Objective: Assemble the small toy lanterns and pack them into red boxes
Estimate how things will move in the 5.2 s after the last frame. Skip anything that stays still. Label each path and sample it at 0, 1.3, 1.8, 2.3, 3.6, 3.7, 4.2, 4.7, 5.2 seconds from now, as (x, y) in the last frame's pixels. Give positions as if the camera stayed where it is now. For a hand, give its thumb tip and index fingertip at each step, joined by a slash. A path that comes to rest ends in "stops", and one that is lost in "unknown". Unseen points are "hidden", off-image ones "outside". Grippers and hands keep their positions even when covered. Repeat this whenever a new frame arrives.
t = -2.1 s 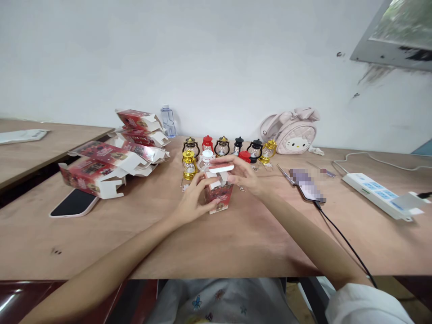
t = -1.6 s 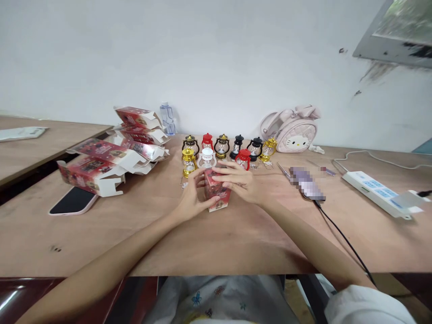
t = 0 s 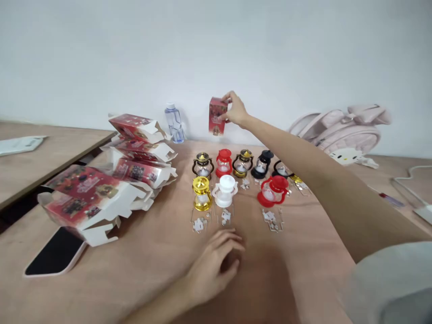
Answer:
red printed lantern box: (217, 116) (255, 133) stops
red toy lantern: (273, 192) (273, 192) (273, 192) (273, 192) (273, 192) (273, 192) (274, 193) (283, 203) (238, 272)
right hand: (217, 120)/(220, 102) (225, 146)/(219, 149) (223, 137)/(218, 140) (211, 128)/(207, 128) (297, 197)/(292, 184) (291, 208)/(290, 194) (279, 196)/(284, 193) (302, 210)/(298, 213) (276, 225)/(273, 227)

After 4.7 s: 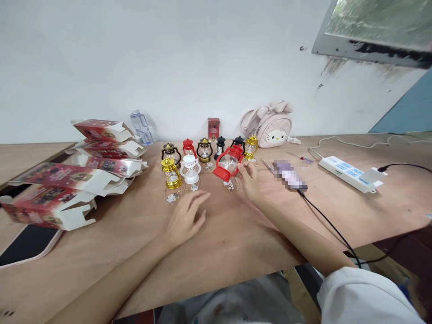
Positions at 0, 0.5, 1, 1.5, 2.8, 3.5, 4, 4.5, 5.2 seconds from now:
red toy lantern: (227, 165) (201, 214) (203, 212) (207, 217) (208, 199) (205, 204) (209, 206) stops
silver button battery: hidden hidden hidden (231, 187) (221, 194) (222, 193) (218, 204) (213, 207) (210, 206)
left hand: (203, 209)/(210, 194) (208, 216)/(208, 200) (212, 219)/(210, 199) (212, 221)/(212, 203) (205, 208)/(207, 189) (210, 213)/(199, 189) (209, 214)/(211, 192) stops
right hand: (238, 165)/(239, 170) (228, 184)/(228, 187) (233, 184)/(232, 186) (235, 187)/(233, 189) (219, 195)/(222, 197) (225, 191)/(235, 197) (218, 205)/(226, 202) (223, 205)/(213, 212) (234, 182)/(232, 181)

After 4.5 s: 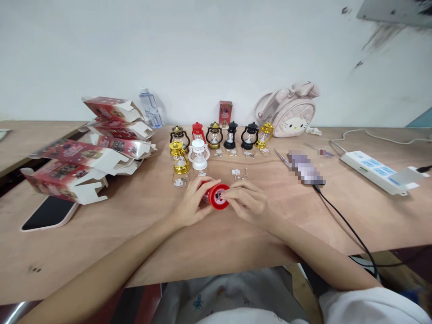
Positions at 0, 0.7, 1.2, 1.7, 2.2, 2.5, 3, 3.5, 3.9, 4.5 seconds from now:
right hand: (231, 195)/(220, 201) (244, 171)/(242, 170) (239, 177)/(237, 175) (241, 177)/(235, 174) (238, 176)/(235, 175) (238, 176)/(235, 174) (239, 174)/(236, 174) (243, 174)/(239, 175) (242, 175)/(238, 177) (241, 177)/(238, 175)

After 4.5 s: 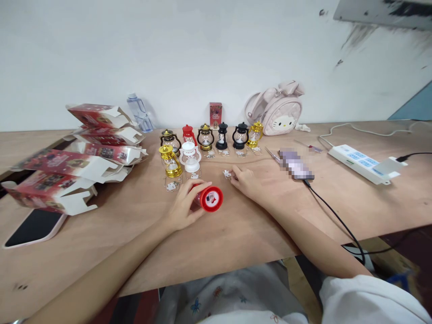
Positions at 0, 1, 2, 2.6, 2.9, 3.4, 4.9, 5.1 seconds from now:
silver button battery: (232, 178) (211, 192) (211, 195) (210, 196) hidden hidden hidden hidden
silver button battery: hidden hidden hidden hidden (230, 171) (220, 177) (213, 198) (213, 200)
right hand: (233, 177)/(231, 176) (220, 203)/(214, 204) (239, 176)/(235, 174) (236, 173)/(233, 175) (233, 171)/(227, 174) (228, 181)/(219, 179) (211, 197)/(214, 189) (211, 200)/(213, 190)

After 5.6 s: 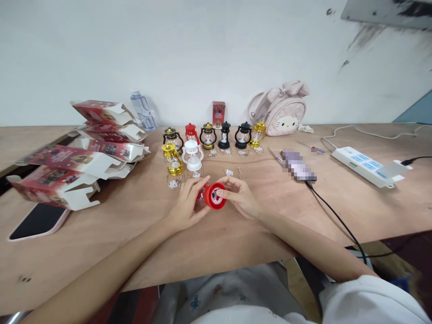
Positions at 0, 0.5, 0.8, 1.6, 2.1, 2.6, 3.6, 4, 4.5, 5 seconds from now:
white battery cover: (229, 173) (229, 173) (229, 173) (224, 180) (213, 199) (215, 203) (212, 197) stops
left hand: (210, 203)/(211, 178) (211, 203)/(207, 184) (211, 202)/(206, 186) stops
right hand: (215, 194)/(217, 186) (231, 171)/(234, 170) (230, 175)/(228, 169) (224, 185)/(226, 179) (215, 206)/(216, 201) (214, 213)/(217, 209) (219, 203)/(214, 205) stops

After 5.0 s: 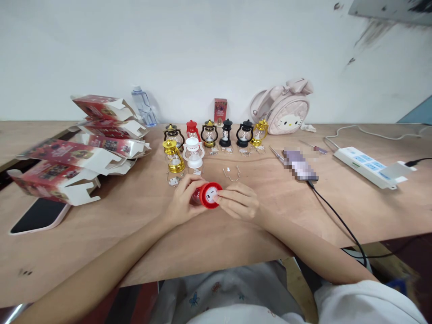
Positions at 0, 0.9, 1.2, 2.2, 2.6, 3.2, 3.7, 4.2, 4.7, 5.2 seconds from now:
right hand: (220, 201)/(213, 202) (213, 202)/(216, 184) (212, 202)/(216, 188) (212, 210)/(212, 205) (212, 210)/(211, 203) (211, 209)/(211, 202) (221, 208)/(219, 193) (232, 172)/(227, 165) (232, 173)/(229, 173) (233, 176)/(230, 176)

